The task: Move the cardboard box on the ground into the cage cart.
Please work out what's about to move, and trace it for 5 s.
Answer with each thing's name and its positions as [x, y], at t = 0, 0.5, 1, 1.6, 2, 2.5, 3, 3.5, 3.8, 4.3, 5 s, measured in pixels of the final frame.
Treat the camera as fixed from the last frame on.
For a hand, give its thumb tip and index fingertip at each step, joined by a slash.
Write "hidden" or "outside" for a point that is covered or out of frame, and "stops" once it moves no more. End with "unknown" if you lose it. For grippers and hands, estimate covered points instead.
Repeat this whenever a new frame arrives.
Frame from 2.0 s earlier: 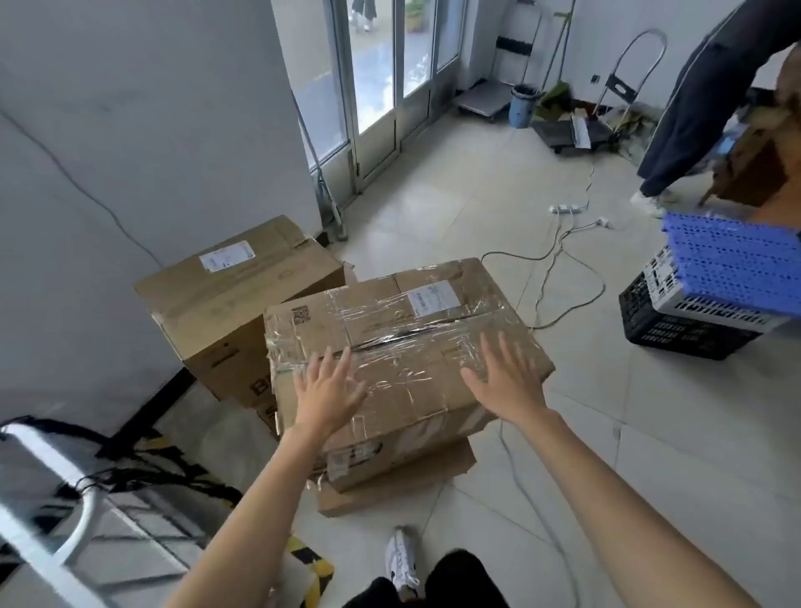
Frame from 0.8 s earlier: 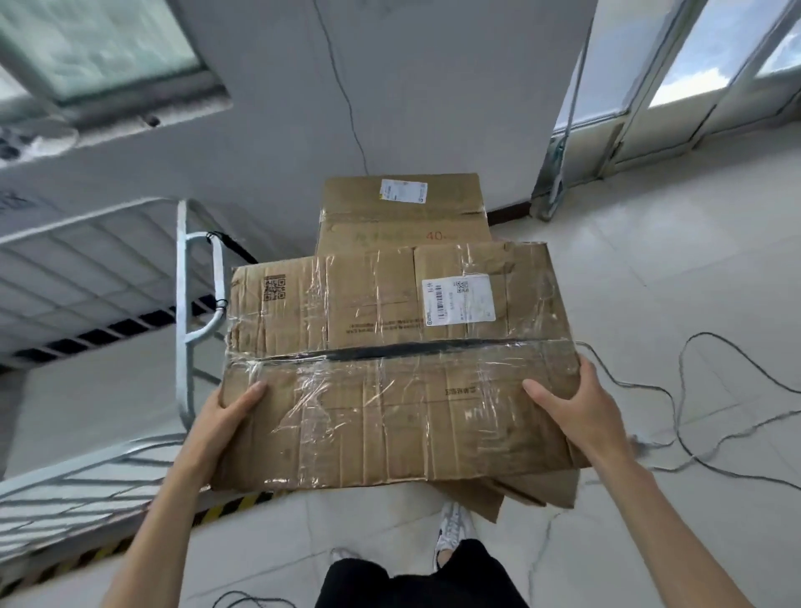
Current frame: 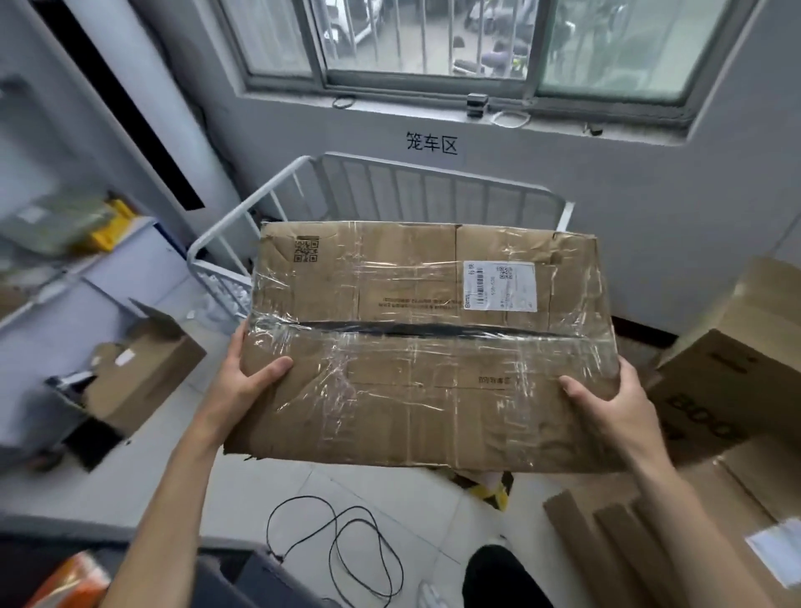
worn cardboard box wrapped in clear tape: [428, 343] [364, 257] [360, 226] [425, 266] [447, 301] [449, 318] [462, 306] [472, 295] [467, 308] stops
left hand: [290, 358]/[254, 310] [251, 258]/[224, 230] [272, 208]/[263, 201] [366, 240]/[363, 231] [402, 283]/[399, 269] [407, 303]/[395, 290] [431, 309]/[427, 298] [441, 299]/[439, 286] [439, 274]/[440, 262] [433, 255]/[442, 241] [543, 437]/[590, 422]
right hand: [562, 378]/[599, 356] [451, 264]/[488, 252] [413, 224]/[448, 222] [461, 273]/[490, 280] [482, 313]/[505, 320] [482, 337]/[508, 336] [477, 329]/[494, 326] [488, 318]/[505, 313] [478, 294]/[497, 288] [462, 265]/[496, 261] [570, 509]/[642, 561]

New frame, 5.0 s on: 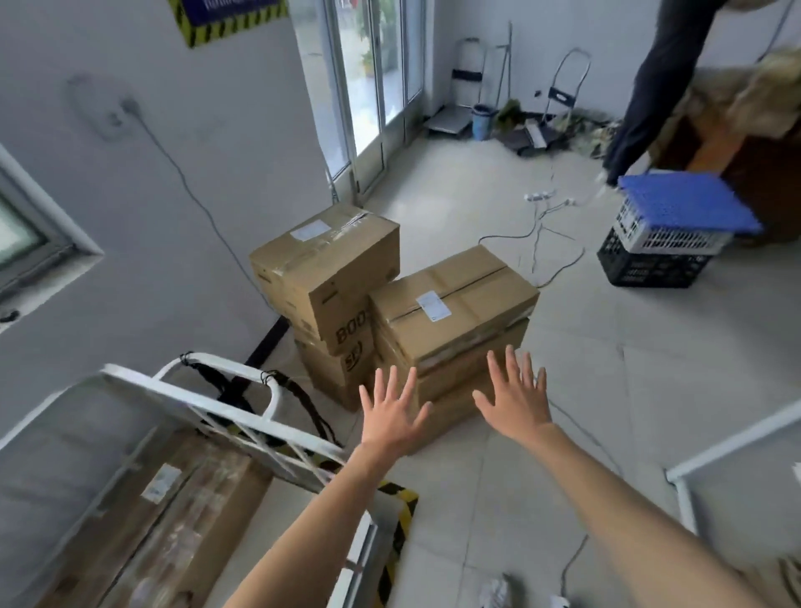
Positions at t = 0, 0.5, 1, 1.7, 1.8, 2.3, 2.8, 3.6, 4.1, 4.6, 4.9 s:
cardboard box with brown tape and yellow-marked label: [453, 305] [453, 305] [453, 305] [453, 305] [448, 310] [450, 309] [461, 307] [396, 356] [379, 598] outside outside
left hand: [429, 401]/[411, 366] [475, 339]/[452, 316] [469, 306]/[450, 297] [418, 313]/[389, 320] [412, 308]/[385, 325] [411, 312]/[399, 322] [421, 313]/[393, 325] [441, 446]/[397, 493] outside outside outside
right hand: [476, 388]/[495, 350] [512, 343]/[527, 310] [491, 311]/[495, 284] [510, 295]/[515, 275] [507, 288]/[517, 269] [497, 278]/[507, 276] [507, 270]/[514, 265] [416, 264]/[384, 249] [352, 403]/[295, 377] [182, 479]/[157, 437] [116, 503]/[119, 448]

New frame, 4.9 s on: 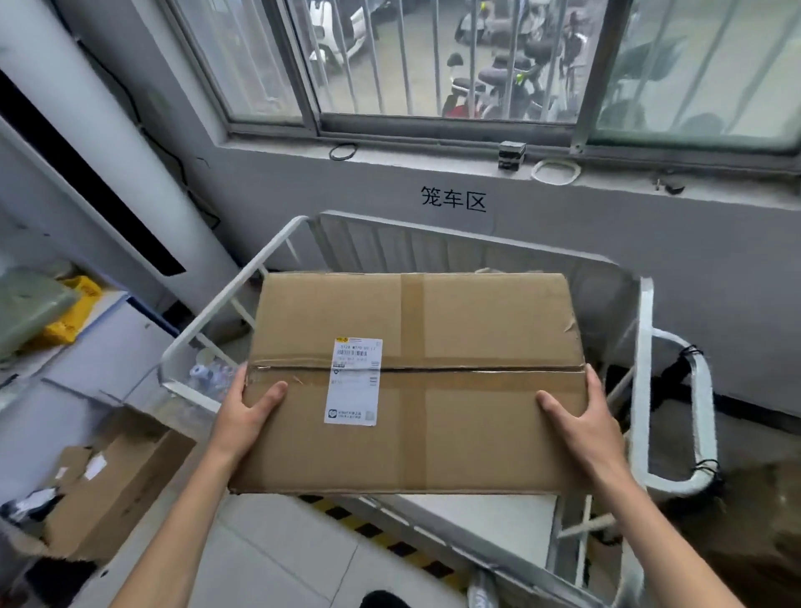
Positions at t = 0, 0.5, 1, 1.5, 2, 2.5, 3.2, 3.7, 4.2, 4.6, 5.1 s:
cardboard box with brown tape and yellow-marked label: [416, 379] [454, 397] [476, 442] [481, 463] [499, 472] stops
left hand: [279, 381]/[256, 350] [381, 366]/[376, 353] [418, 416]/[410, 412] [429, 446]/[419, 431] [457, 425]/[443, 405] [486, 411]/[479, 379] outside outside outside outside outside
right hand: [540, 391]/[585, 363] [537, 439]/[585, 446] [539, 469]/[571, 473] [543, 503]/[571, 498] [521, 463]/[552, 465] [524, 435]/[568, 434] outside outside outside outside outside

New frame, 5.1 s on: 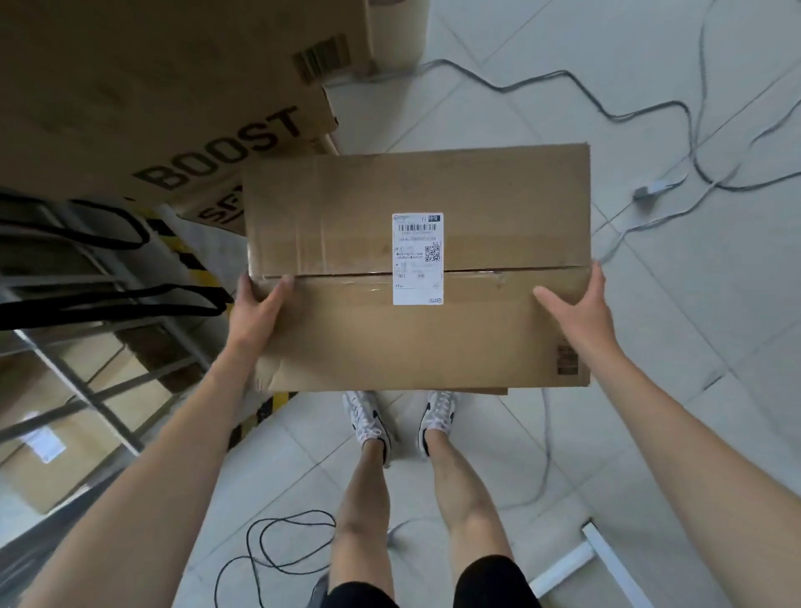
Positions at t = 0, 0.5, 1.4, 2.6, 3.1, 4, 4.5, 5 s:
cardboard box with creased top and central label: [419, 270] [420, 301] hidden hidden outside outside outside outside
left hand: [292, 277]/[261, 267] [272, 314]/[261, 306] unknown
right hand: [534, 289]/[588, 261] [543, 314]/[579, 276] unknown

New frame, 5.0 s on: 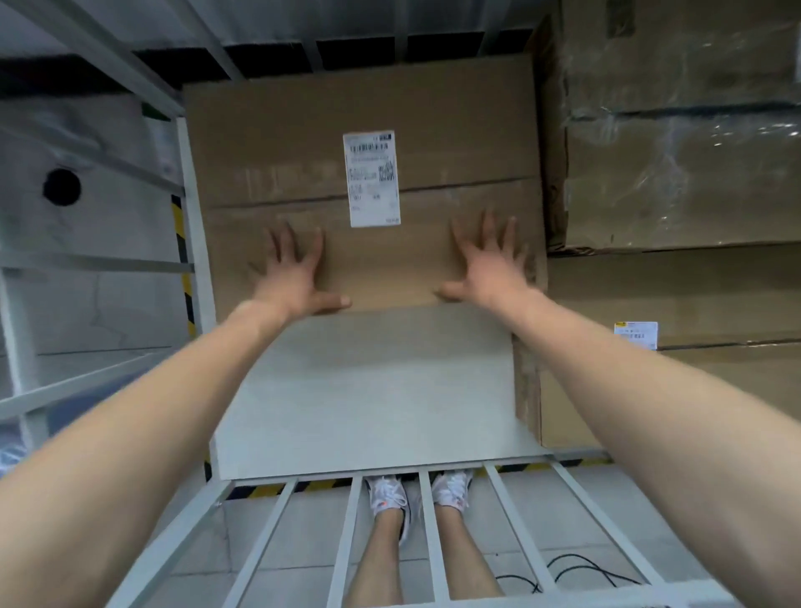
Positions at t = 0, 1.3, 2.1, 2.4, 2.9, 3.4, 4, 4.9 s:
cardboard box with creased top and central label: [369, 194] [368, 157] stops

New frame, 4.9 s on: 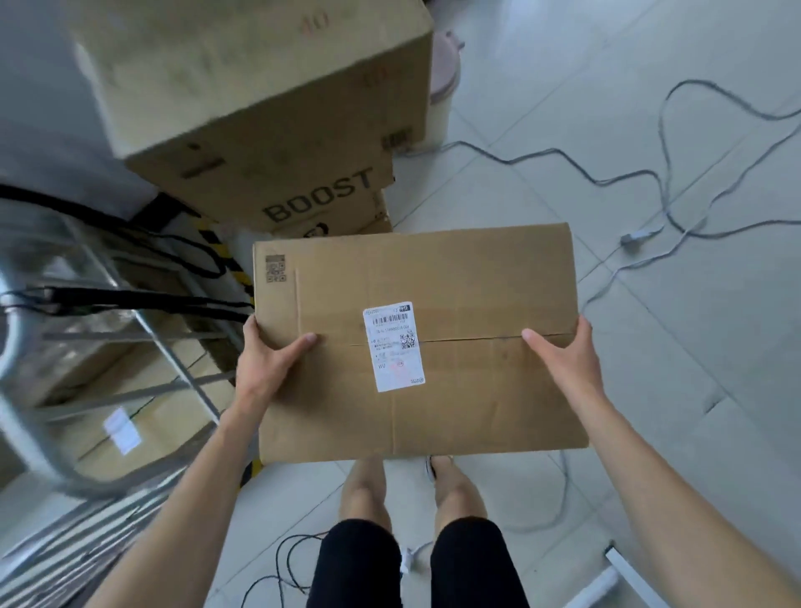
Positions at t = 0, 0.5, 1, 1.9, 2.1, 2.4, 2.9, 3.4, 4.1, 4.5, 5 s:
cardboard box with red-stamped label: [419, 342] [70, 431] outside outside outside outside outside [1, 537] outside stops
left hand: [315, 333]/[261, 314] outside unknown
right hand: [525, 331]/[569, 315] [221, 346]/[308, 260] outside outside outside outside outside [34, 496]/[62, 471] outside outside outside

